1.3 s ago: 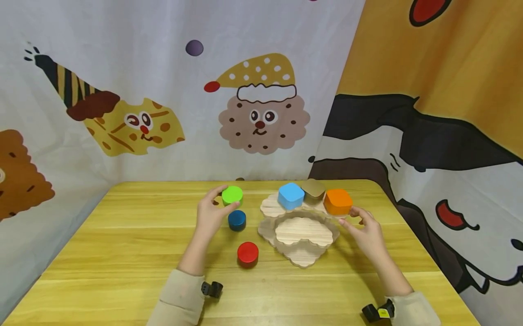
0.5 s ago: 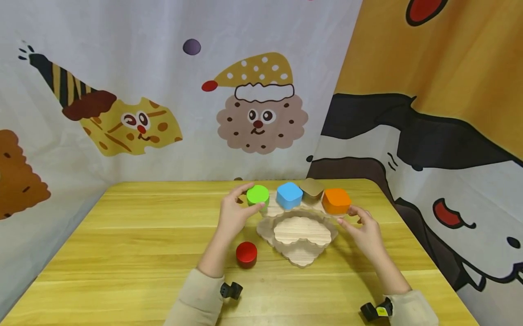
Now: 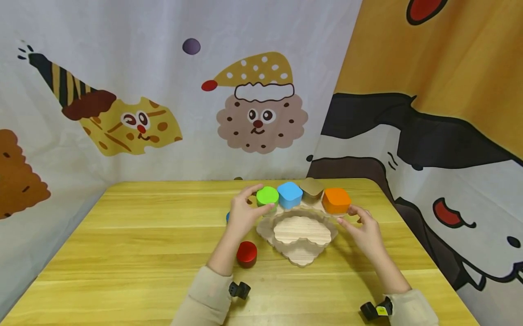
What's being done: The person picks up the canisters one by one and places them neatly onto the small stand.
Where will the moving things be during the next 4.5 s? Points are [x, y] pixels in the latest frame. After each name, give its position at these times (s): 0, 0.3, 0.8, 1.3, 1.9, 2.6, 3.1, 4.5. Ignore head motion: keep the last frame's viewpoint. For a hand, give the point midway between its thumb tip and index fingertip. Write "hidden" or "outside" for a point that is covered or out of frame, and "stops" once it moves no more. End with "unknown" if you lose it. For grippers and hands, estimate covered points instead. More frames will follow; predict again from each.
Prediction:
left hand: [270, 195] [272, 197] [273, 198] [271, 198] [249, 199] [238, 208] [237, 214] [239, 209]

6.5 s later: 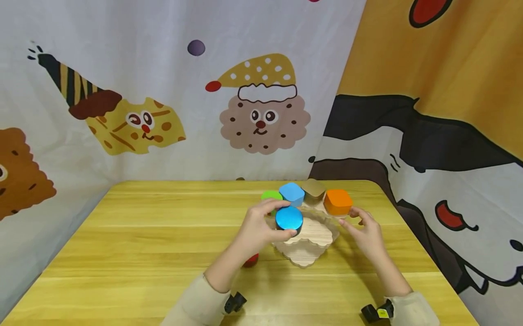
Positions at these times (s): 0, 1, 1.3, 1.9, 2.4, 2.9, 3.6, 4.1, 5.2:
dark blue round canister: [288, 221] [320, 229] stops
left hand: [295, 219] [327, 228] [329, 228] [329, 225] [329, 227] [325, 227] [295, 237] [271, 238] [249, 253]

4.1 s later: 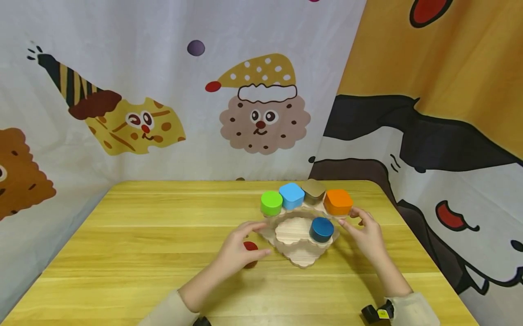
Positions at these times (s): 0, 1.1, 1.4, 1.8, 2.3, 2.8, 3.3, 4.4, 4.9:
red round canister: [249, 253] [249, 253] [247, 254] [246, 253] [251, 250] [259, 242] [269, 238] [288, 232] [290, 232]
left hand: [271, 239] [249, 254] [249, 254] [249, 253] [254, 251] [263, 242] [272, 237] [291, 231] [292, 230]

